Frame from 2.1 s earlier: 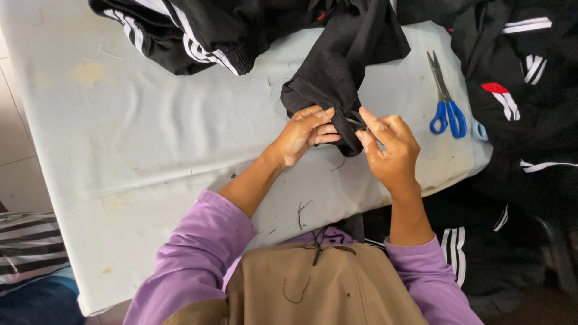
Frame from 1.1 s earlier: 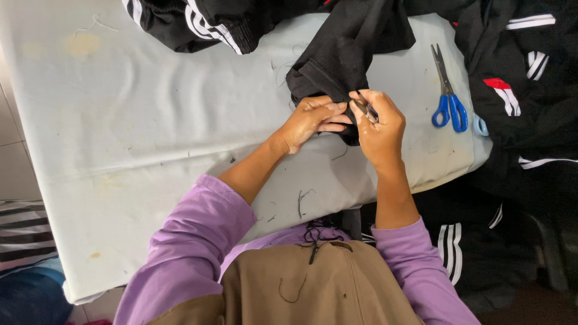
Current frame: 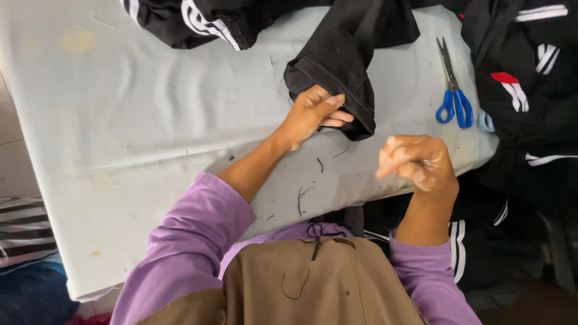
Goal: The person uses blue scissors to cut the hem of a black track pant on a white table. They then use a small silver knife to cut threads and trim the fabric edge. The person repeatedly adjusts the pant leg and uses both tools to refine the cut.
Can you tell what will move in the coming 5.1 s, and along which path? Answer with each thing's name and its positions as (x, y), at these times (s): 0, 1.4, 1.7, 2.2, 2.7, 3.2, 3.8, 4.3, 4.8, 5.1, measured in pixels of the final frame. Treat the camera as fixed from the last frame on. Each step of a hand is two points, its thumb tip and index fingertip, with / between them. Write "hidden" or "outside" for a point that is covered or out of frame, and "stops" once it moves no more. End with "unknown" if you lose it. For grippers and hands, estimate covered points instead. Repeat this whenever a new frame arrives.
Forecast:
black track pants with white stripes: (341, 43) (350, 38) (352, 37) (346, 44) stops
small silver thread snips: (426, 163) (415, 124) (418, 117) (393, 136) (380, 141) (391, 124) (380, 120) (377, 161) (375, 121) (373, 119)
left hand: (338, 99)/(344, 93) (338, 123)/(339, 123) (355, 131)/(354, 139) (352, 115)/(351, 115) (347, 113)/(349, 114) (347, 108)/(349, 110) (353, 117)/(356, 112) stops
right hand: (385, 167)/(384, 174) (405, 113)/(398, 123) (388, 115)/(395, 106) (370, 128)/(375, 124) (359, 130)/(360, 133) (389, 129)/(394, 108) (379, 124)/(381, 108) (354, 163)/(353, 158) (380, 126)/(381, 110) (378, 124)/(376, 111)

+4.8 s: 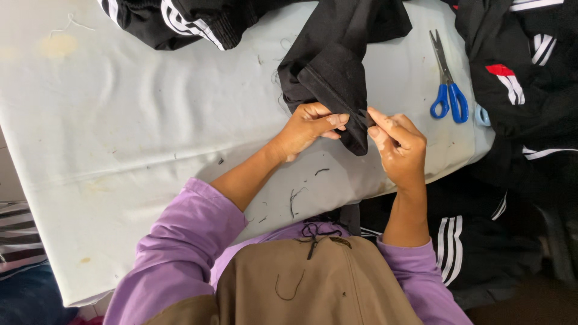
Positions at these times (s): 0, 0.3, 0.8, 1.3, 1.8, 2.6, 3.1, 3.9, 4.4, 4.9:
black track pants with white stripes: (334, 43) (334, 43) (336, 44) (337, 43) (351, 39) (329, 42) (349, 40) (355, 37) stops
small silver thread snips: (366, 121) (364, 120) (369, 116) (384, 130) (430, 113) (424, 111) (528, 112) (350, 114) (348, 109) (354, 103)
left hand: (343, 120)/(347, 112) (343, 121)/(348, 111) (343, 122)/(349, 114) (349, 122)/(352, 115) (295, 88)/(300, 49) (261, 104)/(267, 105) (280, 62)/(283, 70) (326, 119)/(321, 117) (323, 121)/(318, 119) (316, 101)/(309, 106)
right hand: (371, 126)/(372, 110) (369, 124)/(367, 112) (352, 113)/(354, 108) (368, 122)/(376, 119) (416, 108)/(411, 113) (409, 106)/(406, 112) (507, 102)/(504, 91) (355, 107)/(336, 114) (353, 101)/(339, 113) (351, 109)/(339, 117)

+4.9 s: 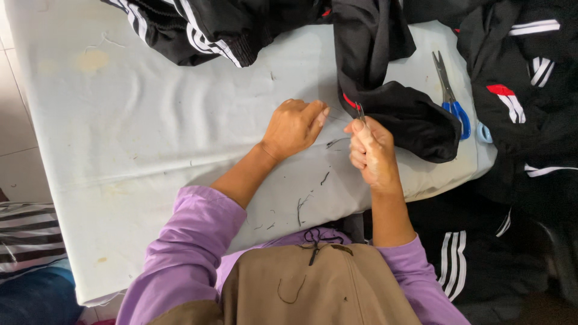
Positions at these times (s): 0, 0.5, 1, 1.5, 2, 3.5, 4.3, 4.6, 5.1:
small silver thread snips: (361, 116) (372, 138) (385, 91) (362, 106) (341, 119) (393, 141) (418, 149) (423, 152) (417, 148)
left hand: (325, 113)/(318, 118) (329, 100)/(334, 106) (301, 79)/(303, 85) (305, 79)/(310, 86) (307, 86)/(308, 96) (337, 142)/(335, 116) (334, 133)/(330, 132) (337, 170)/(336, 169) (338, 186)/(341, 185)
right hand: (358, 121)/(346, 128) (373, 145)/(370, 140) (371, 91)/(368, 100) (410, 94)/(395, 93) (345, 110)/(328, 117) (400, 135)/(381, 131) (409, 151)/(399, 146) (412, 153)/(403, 149) (408, 151)/(397, 148)

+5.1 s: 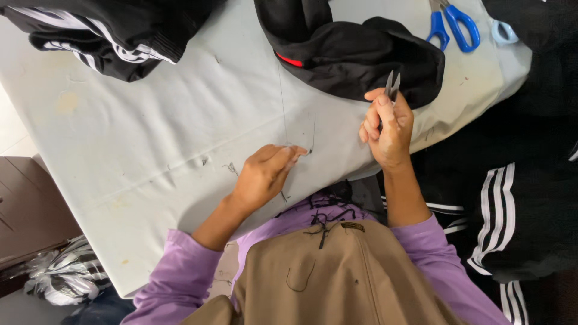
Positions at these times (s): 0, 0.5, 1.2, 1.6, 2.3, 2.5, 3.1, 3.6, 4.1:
black track pants with white stripes: (296, 23) (296, 23) outside outside outside outside (282, 15) stops
small silver thread snips: (391, 88) (313, 48) (383, 48) (380, 66) (335, 101) (337, 77) (318, 125) (313, 112) (316, 113)
left hand: (297, 157)/(301, 155) (227, 183)/(224, 203) (258, 93)/(264, 69) (323, 71)/(329, 68) (288, 79)/(298, 80) (289, 82)/(300, 80) (279, 105)/(285, 105) stops
right hand: (381, 96)/(370, 96) (297, 61)/(306, 19) (357, 52)/(357, 56) (354, 68)/(354, 68) (317, 102)/(311, 100) (319, 85)/(316, 74) (313, 116)/(304, 126) (310, 100)/(303, 116) (306, 97)/(304, 112)

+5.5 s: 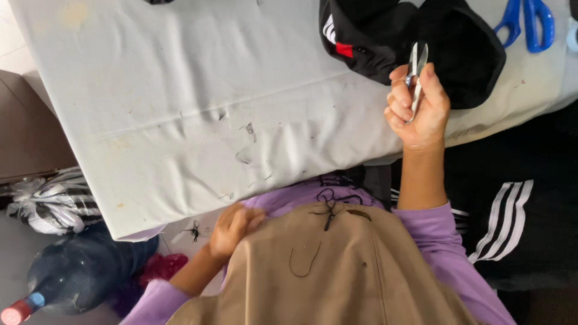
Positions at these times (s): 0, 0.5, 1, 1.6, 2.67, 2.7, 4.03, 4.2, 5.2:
black track pants with white stripes: (370, 27) (370, 27) outside outside outside outside outside outside outside
small silver thread snips: (415, 77) (509, 89) (508, 91) (410, 151) (422, 115) (422, 116) (434, 39) (468, 63) (399, 119)
left hand: (260, 219)/(255, 214) (203, 235)/(203, 236) (254, 216)/(271, 205) (344, 60)/(353, 57) (373, 120)/(381, 98) (372, 118)/(379, 96) (317, 51)/(330, 51) (318, 53)/(331, 54) (341, 71)/(352, 74)
right hand: (429, 69)/(393, 76) (481, 88)/(468, 91) (488, 86)/(485, 88) (378, 129)/(375, 129) (397, 102)/(402, 104) (396, 103)/(398, 108) (413, 44)/(419, 34) (431, 48)/(442, 41) (358, 105)/(363, 114)

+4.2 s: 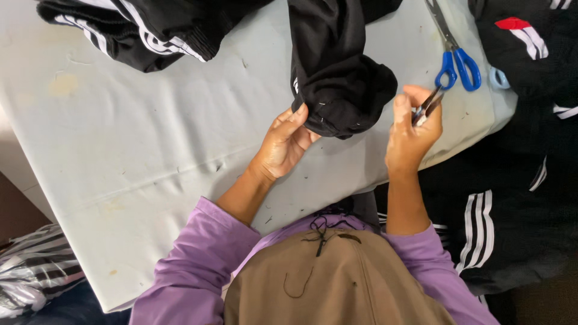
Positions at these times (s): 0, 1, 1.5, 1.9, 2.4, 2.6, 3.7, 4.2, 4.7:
black track pants with white stripes: (328, 47) (329, 50) (327, 44) (325, 43) (325, 51) (325, 48) (331, 30) (335, 37) (284, 23)
small silver thread snips: (426, 107) (383, 158) (381, 138) (380, 126) (387, 133) (393, 133) (441, 118) (448, 106) (433, 81)
left hand: (305, 106)/(316, 107) (323, 117)/(332, 119) (301, 110)/(309, 109) (283, 108)/(279, 118) (277, 112)/(284, 100) (271, 113)/(285, 99) (293, 118)/(290, 88) (306, 104)/(305, 109) unknown
right hand: (395, 96)/(403, 90) (346, 148)/(351, 155) (369, 155)/(369, 183) (372, 118)/(364, 142) (352, 154)/(358, 136) (356, 153)/(368, 136) (402, 123)/(401, 101) (427, 97)/(415, 111) (412, 77)/(393, 92)

